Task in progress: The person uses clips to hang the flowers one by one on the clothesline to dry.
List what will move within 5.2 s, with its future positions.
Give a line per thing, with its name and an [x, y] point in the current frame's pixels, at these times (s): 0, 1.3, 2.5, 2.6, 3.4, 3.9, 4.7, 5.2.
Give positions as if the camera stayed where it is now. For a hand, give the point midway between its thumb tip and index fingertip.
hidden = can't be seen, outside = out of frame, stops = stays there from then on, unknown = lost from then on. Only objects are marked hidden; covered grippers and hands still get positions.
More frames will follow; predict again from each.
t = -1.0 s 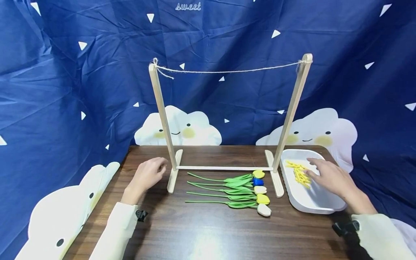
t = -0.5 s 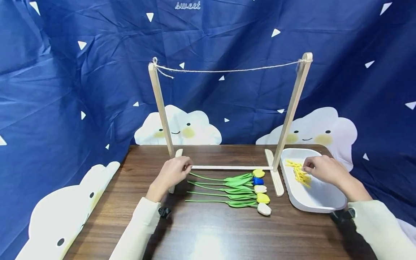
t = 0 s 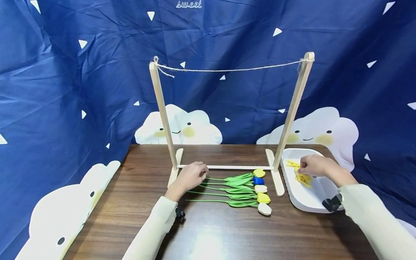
yellow tulip: [232, 178] [232, 177] [237, 156] [241, 154] [236, 150] [237, 144] [195, 135] [196, 124]
yellow clothespin: [300, 174] [301, 171] [278, 161] [275, 160] [257, 153] [246, 141] [235, 128] [226, 116]
left hand: [212, 173] [215, 174] [219, 150] [218, 150] [220, 134] [216, 126] [207, 101] [203, 90]
right hand: [305, 172] [305, 171] [281, 163] [278, 162] [262, 156] [252, 144] [240, 129] [230, 118]

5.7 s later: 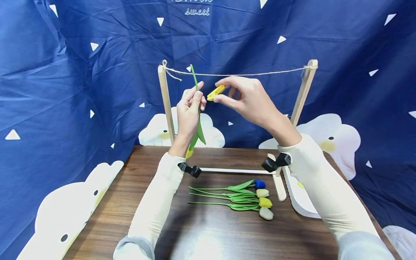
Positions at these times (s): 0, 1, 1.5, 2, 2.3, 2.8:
yellow tulip: [198, 116] [194, 108] [194, 108] [193, 108] [194, 110] [194, 113]
yellow clothespin: [216, 92] [192, 66] [187, 70] stops
left hand: [207, 87] [195, 84] [195, 84] [195, 85] [195, 86] [193, 94]
right hand: [220, 93] [200, 57] [193, 62] [192, 61] [196, 57] [211, 60]

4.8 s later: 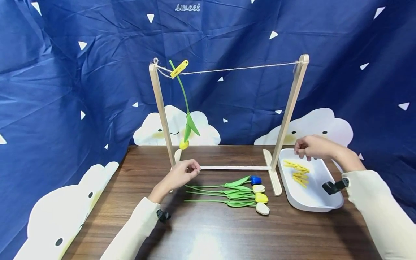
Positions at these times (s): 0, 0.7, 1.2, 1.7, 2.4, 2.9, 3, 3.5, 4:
blue tulip: [227, 185] [227, 185] [227, 185] [226, 184] [225, 180] [225, 176] [225, 175] [224, 171] [221, 165]
yellow clothespin: [291, 165] [291, 165] [291, 165] [287, 165] [287, 163] [289, 162] [289, 160] [290, 153] [286, 148]
left hand: [204, 171] [206, 180] [208, 185] [206, 185] [206, 181] [206, 175] [206, 173] [208, 166] [211, 154]
right hand: [299, 154] [296, 157] [292, 160] [290, 165] [290, 166] [293, 164] [293, 163] [293, 155] [289, 148]

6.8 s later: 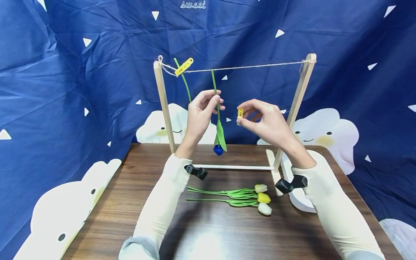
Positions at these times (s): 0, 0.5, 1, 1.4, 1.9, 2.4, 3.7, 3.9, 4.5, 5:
blue tulip: [218, 118] [217, 112] [211, 107] [211, 106] [209, 106] stops
yellow clothespin: [240, 116] [230, 95] [218, 72] [213, 61] [210, 62] [207, 66] [206, 70] stops
left hand: [224, 95] [221, 87] [216, 82] [215, 81] [214, 81] [213, 81] [212, 85] [211, 88] [206, 107] [204, 139]
right hand: [243, 115] [235, 90] [222, 66] [219, 54] [217, 55] [213, 59] [226, 61] [229, 64] [243, 85] [267, 106]

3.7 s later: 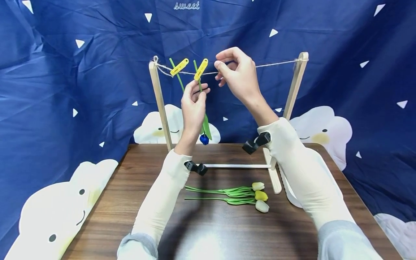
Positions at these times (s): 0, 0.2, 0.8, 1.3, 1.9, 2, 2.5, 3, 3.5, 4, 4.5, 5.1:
cream tulip: [228, 190] [228, 190] [228, 190] [228, 190] [228, 190] [228, 190] [228, 190] [228, 190] [228, 190] [227, 190] [228, 184] [228, 177]
yellow clothespin: hidden hidden hidden hidden [303, 168] [303, 168] [303, 168] [303, 168] [303, 168] [302, 167] [300, 166] [296, 153]
left hand: [207, 85] [207, 88] [201, 106] [200, 138] [198, 165] [197, 167] [199, 177] [196, 183] [193, 186] [194, 186] [198, 177] [208, 159]
right hand: [220, 60] [223, 64] [238, 84] [262, 104] [283, 131] [286, 135] [292, 147] [301, 153] [303, 160] unknown

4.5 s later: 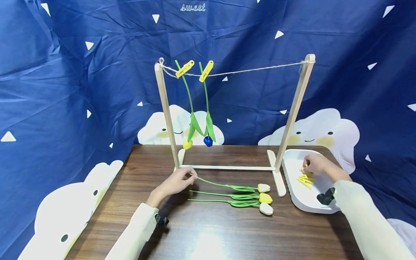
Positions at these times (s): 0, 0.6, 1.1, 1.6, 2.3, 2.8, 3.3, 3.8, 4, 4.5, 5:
cream tulip: [232, 186] [232, 179] [233, 169] [230, 155] [235, 134] [234, 120] [234, 111] [231, 108] stops
yellow clothespin: [306, 169] [301, 156] [295, 154] [288, 159] [263, 139] [250, 120] [244, 87] [237, 69] [232, 68] [229, 73] [230, 72]
left hand: [201, 178] [212, 160] [223, 150] [237, 138] [239, 111] [239, 92] [238, 83] [235, 80] stops
right hand: [309, 169] [300, 158] [294, 158] [288, 164] [267, 141] [255, 119] [250, 86] [242, 63] [238, 61] [233, 65] [234, 62]

